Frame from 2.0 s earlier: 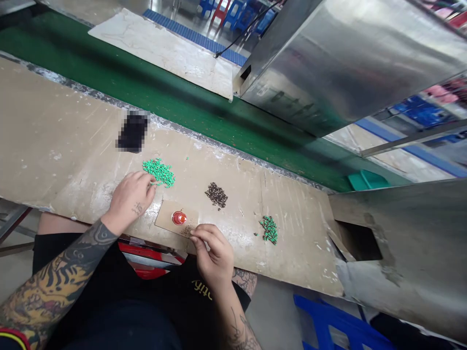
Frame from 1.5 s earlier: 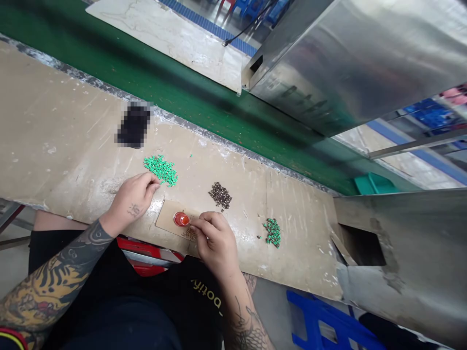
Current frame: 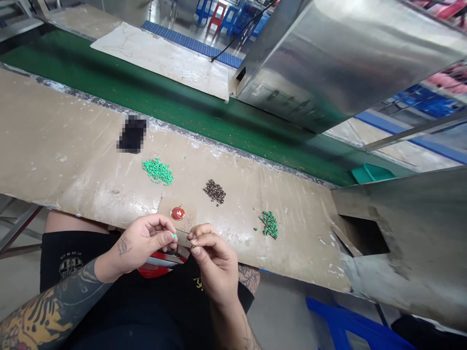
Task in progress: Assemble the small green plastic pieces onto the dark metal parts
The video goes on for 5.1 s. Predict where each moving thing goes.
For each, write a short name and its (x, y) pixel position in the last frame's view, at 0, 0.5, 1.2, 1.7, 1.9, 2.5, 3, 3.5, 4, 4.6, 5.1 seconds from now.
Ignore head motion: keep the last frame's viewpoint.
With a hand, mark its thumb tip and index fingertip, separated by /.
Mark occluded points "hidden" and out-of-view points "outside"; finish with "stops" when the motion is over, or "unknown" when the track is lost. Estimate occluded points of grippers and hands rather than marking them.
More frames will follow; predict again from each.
small dark metal part: (189, 244) (185, 256) (185, 254) (183, 254) (185, 251) hidden hidden hidden hidden hidden hidden
small green plastic piece: (175, 236) (179, 253) (182, 252) (182, 254) (184, 251) hidden hidden hidden hidden hidden hidden
small dark metal part: hidden hidden hidden hidden hidden (215, 199) (208, 216) (185, 247) (180, 250) stops
left hand: (177, 233)/(172, 235) (181, 251)/(178, 253) (182, 250)/(180, 250) (184, 253)/(178, 255) (187, 253)/(181, 249) (149, 200)/(148, 198) (151, 209)/(153, 209) (185, 247)/(185, 251) (176, 248)/(175, 256) (176, 245)/(175, 254) (175, 243)/(175, 251)
right hand: (192, 244)/(191, 247) (189, 258)/(188, 262) (186, 252)/(183, 257) (185, 252)/(181, 264) (189, 251)/(186, 258) (221, 206)/(214, 201) (209, 214)/(208, 215) (184, 254)/(189, 250) (184, 252)/(179, 256) (184, 250)/(178, 255) (184, 247)/(177, 251)

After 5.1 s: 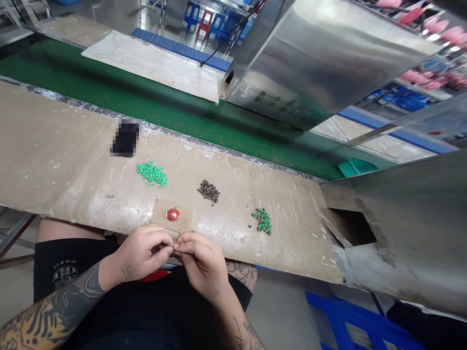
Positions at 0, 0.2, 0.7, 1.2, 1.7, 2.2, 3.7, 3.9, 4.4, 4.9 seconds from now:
small dark metal part: (174, 249) (174, 246) (174, 245) (175, 247) (176, 245) (185, 239) (177, 217) (182, 225) (175, 239) (167, 246)
small green plastic piece: hidden hidden hidden hidden hidden hidden (150, 204) (148, 212) (158, 234) (163, 244)
left hand: (171, 245)/(171, 253) (171, 243)/(170, 251) (169, 241)/(170, 249) (170, 243)/(171, 252) (170, 245)/(172, 251) (174, 234)/(174, 237) (148, 202)/(149, 204) (148, 209)/(149, 211) (159, 233)/(157, 234) (164, 242)/(164, 247)
right hand: (180, 248)/(173, 252) (179, 247)/(172, 250) (178, 244)/(172, 248) (179, 243)/(178, 252) (177, 245)/(174, 243) (190, 239)/(185, 241) (184, 215)/(176, 218) (188, 221)/(181, 225) (178, 236)/(176, 239) (169, 245)/(166, 250)

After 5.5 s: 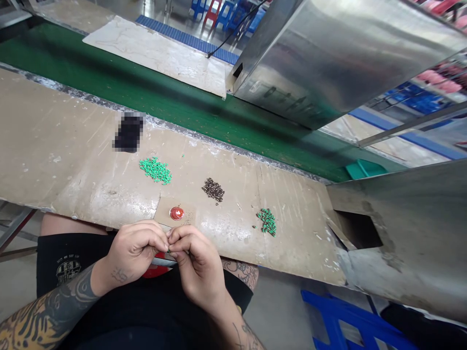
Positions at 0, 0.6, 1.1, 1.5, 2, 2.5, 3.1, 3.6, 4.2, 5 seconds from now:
small dark metal part: hidden hidden (215, 201) (191, 239) (183, 241) (182, 247) (182, 241) (193, 225) (184, 218) (185, 226)
left hand: (164, 240)/(169, 255) (154, 218)/(154, 211) (159, 230)/(161, 232) (183, 239)/(188, 242) (177, 238)/(179, 246) (177, 243)/(176, 252) (177, 237)/(179, 240) (158, 183)/(155, 185) (153, 183)/(151, 186) (155, 212)/(155, 211)
right hand: (176, 247)/(171, 256) (234, 221)/(230, 218) (218, 204)/(212, 204) (194, 234)/(194, 237) (187, 242)/(181, 238) (187, 245)/(181, 248) (188, 243)/(183, 244) (195, 223)/(192, 227) (189, 218)/(184, 221) (190, 223)/(184, 228)

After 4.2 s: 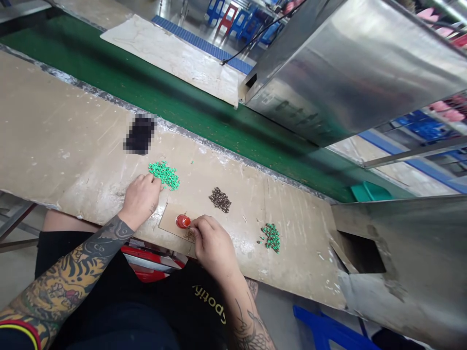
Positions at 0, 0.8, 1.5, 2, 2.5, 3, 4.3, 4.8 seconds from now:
small dark metal part: (190, 226) (191, 235) (180, 261) (178, 265) (177, 269) (176, 275) (248, 231) (248, 231)
small green plastic piece: hidden (164, 219) (172, 254) (175, 262) (175, 268) (175, 275) (248, 231) (248, 231)
small dark metal part: hidden hidden hidden hidden hidden hidden (215, 215) (192, 258)
left hand: (161, 187)/(158, 190) (164, 219)/(163, 217) (177, 257)/(174, 260) (180, 263)/(177, 271) (171, 259)/(176, 278) (174, 266)/(177, 286) (162, 219)/(164, 221) (189, 253)/(189, 261)
right hand: (195, 227)/(190, 229) (197, 233)/(191, 238) (190, 264)/(185, 271) (187, 268)/(181, 276) (187, 272)/(181, 281) (186, 278)/(182, 289) (217, 217)/(212, 217) (195, 260)/(191, 259)

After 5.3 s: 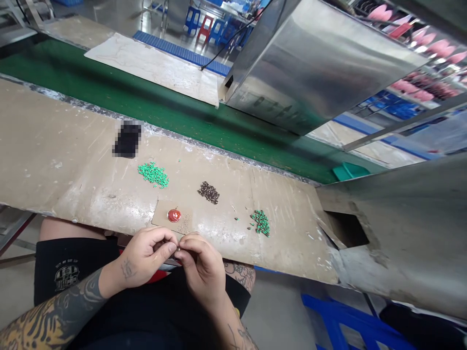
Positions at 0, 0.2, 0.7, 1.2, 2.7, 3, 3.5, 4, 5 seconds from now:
small dark metal part: (178, 249) (178, 249) (179, 252) (181, 245) (180, 229) (177, 235) (180, 252) (178, 256) (175, 259)
small green plastic piece: hidden hidden hidden hidden (150, 200) (153, 209) (175, 248) (171, 249) (172, 257)
left hand: (177, 242)/(174, 254) (178, 242)/(176, 253) (177, 251)/(178, 258) (178, 245)/(180, 251) (153, 200)/(151, 199) (153, 209)/(152, 210) (173, 249)/(175, 249) (171, 246)/(170, 251) (166, 254)/(161, 262)
right hand: (180, 249)/(177, 250) (180, 248)/(177, 250) (183, 252)/(181, 257) (184, 246)/(182, 246) (182, 224)/(179, 228) (181, 232)/(178, 237) (184, 250)/(181, 256) (183, 254)/(181, 260) (178, 257)/(176, 264)

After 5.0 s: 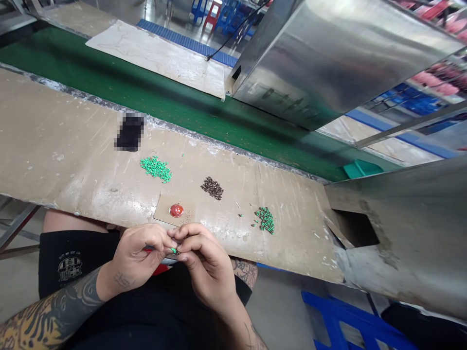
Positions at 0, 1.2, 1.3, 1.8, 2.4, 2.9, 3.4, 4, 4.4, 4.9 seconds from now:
small dark metal part: hidden hidden hidden (209, 186) (199, 228) (189, 245) (189, 246) (187, 248) (184, 243) (186, 237)
left hand: (167, 247)/(163, 255) (150, 200)/(150, 199) (150, 200)/(151, 199) (149, 202)/(151, 203) (176, 230)/(181, 228) (184, 242)/(185, 249) (192, 243)/(186, 248) (191, 245)/(184, 251) (187, 241)/(181, 248) (178, 222)/(176, 229)
right hand: (179, 251)/(178, 258) (242, 219)/(239, 216) (237, 211)/(234, 206) (213, 190)/(206, 189) (202, 227)/(203, 226) (191, 247)/(191, 244) (189, 247)/(188, 250) (188, 246)/(186, 254) (186, 244)/(183, 249) (191, 234)/(185, 239)

